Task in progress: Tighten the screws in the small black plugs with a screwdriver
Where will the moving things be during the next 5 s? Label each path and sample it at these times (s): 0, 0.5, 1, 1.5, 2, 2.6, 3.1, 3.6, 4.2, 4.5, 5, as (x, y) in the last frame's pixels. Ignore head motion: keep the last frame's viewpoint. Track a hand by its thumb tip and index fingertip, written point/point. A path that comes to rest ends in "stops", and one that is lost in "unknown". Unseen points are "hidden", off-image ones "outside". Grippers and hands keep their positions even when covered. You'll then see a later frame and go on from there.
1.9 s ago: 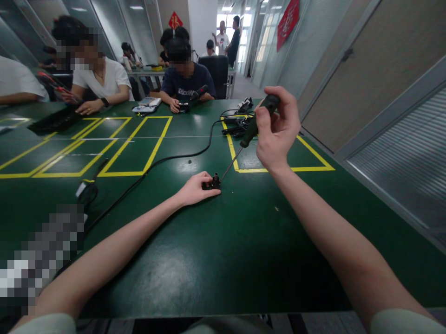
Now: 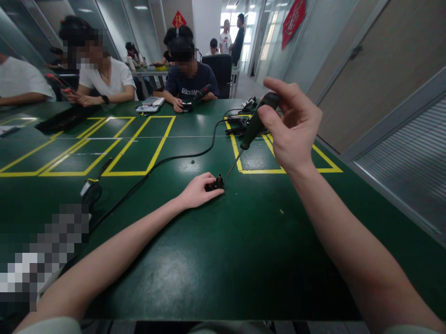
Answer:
right hand: (260, 110)/(261, 86) (274, 105)/(264, 87) (265, 106)/(265, 85) (265, 110)/(264, 83) (271, 108)/(262, 87) (263, 110)/(263, 83) (268, 109)/(264, 84) (269, 110)/(263, 87) (259, 116)/(267, 84) (259, 116)/(262, 87) (255, 119)/(265, 84)

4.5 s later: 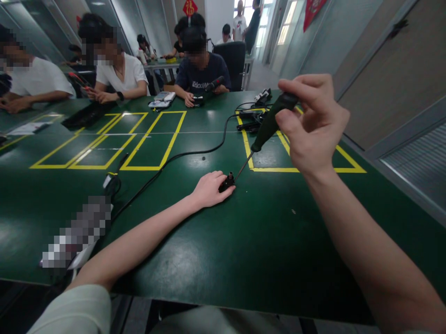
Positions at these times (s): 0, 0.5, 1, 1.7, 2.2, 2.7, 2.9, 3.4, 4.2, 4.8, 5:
green-handled screwdriver: (261, 139) (261, 140) (263, 139) (259, 139) (272, 135) (277, 135) (271, 136) (261, 140) (258, 144) stops
left hand: (233, 188)/(223, 190) (234, 188)/(223, 190) (234, 187)/(223, 190) (236, 189)/(225, 189) (235, 183)/(225, 191) (230, 192)/(228, 178) (229, 190)/(234, 172) (236, 196)/(233, 176) (233, 193)/(232, 185) stops
right hand: (277, 115)/(281, 84) (272, 118)/(286, 80) (283, 113)/(282, 79) (272, 115)/(278, 83) (282, 115)/(295, 69) (287, 109)/(300, 68) (283, 111)/(296, 68) (272, 126)/(283, 78) (260, 134)/(273, 91) (275, 123)/(282, 86) (272, 123)/(280, 88)

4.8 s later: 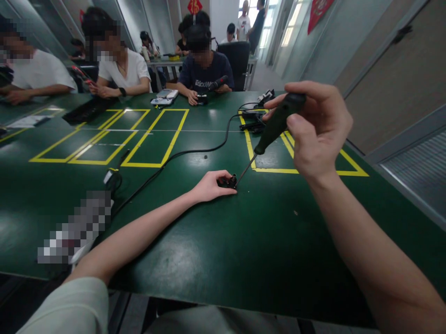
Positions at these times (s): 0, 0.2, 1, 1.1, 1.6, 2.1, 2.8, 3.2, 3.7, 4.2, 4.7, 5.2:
right hand: (282, 121)/(292, 83) (279, 121)/(290, 85) (281, 120)/(291, 85) (290, 119)/(294, 82) (289, 118)/(289, 87) (276, 124)/(286, 92) (286, 118)/(290, 89) (288, 117)/(290, 88) (285, 117)/(292, 87) (288, 116)/(296, 85) (291, 116)/(294, 85) (283, 122)/(290, 89)

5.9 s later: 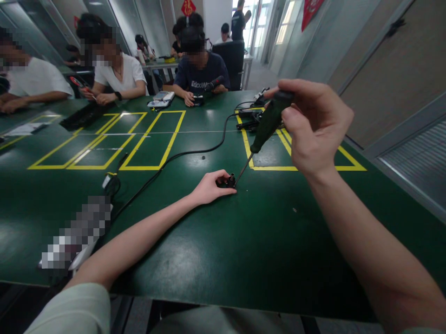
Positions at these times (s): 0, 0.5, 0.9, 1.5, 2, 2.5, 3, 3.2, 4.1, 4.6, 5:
green-handled screwdriver: (261, 138) (261, 139) (261, 141) (261, 139) (281, 146) (263, 147) (259, 141) (257, 142) (257, 142) (254, 148) (259, 143)
left hand: (237, 193)/(230, 185) (238, 193)/(231, 185) (238, 193)/(231, 185) (239, 189)/(231, 185) (237, 191)/(229, 185) (232, 194)/(236, 176) (233, 193)/(233, 184) stops
right hand: (281, 113)/(284, 81) (276, 123)/(282, 84) (276, 122)/(282, 84) (274, 124)/(281, 78) (280, 120)/(283, 75) (268, 127)/(269, 87) (265, 126)/(275, 81) (261, 127)/(271, 86) (261, 126)/(266, 89) (262, 133)/(262, 95) (271, 127)/(272, 90)

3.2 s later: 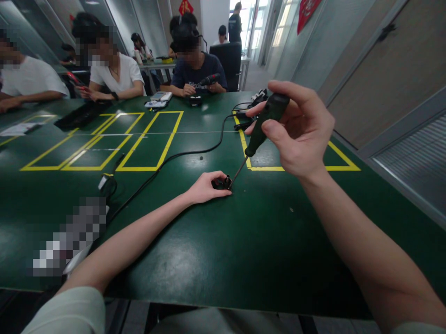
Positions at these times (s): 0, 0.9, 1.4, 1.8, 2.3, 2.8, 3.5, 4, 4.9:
right hand: (258, 128)/(267, 88) (258, 127)/(263, 91) (258, 134)/(258, 97) (267, 128)/(268, 92) (259, 133)/(262, 95) (260, 131)/(267, 87) (267, 124)/(273, 82) (267, 128)/(269, 89) (263, 127)/(271, 92)

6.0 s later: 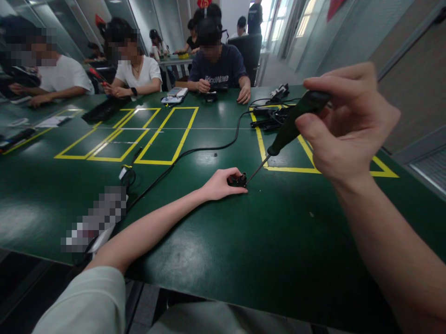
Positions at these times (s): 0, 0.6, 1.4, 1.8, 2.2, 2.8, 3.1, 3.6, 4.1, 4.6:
green-handled screwdriver: (281, 141) (279, 140) (281, 139) (281, 138) (279, 139) (295, 152) (258, 188) (257, 195) stops
small black plug: (237, 180) (237, 180) (237, 180) (236, 180) (236, 180) (237, 180) (237, 181) (236, 178) (238, 172) (221, 170)
left hand: (248, 193)/(242, 183) (248, 193)/(241, 183) (248, 192)/(241, 183) (248, 193)/(240, 184) (249, 193)/(240, 184) (248, 191)/(241, 184) (246, 193)/(245, 179) (247, 186)/(248, 179) (246, 177)/(248, 171) (227, 181)/(226, 174)
right hand: (293, 124)/(308, 80) (309, 116)/(313, 78) (300, 122)/(307, 80) (294, 126)/(307, 82) (290, 126)/(302, 81) (283, 117)/(280, 98) (243, 154)/(244, 151) (239, 163)/(242, 162) stops

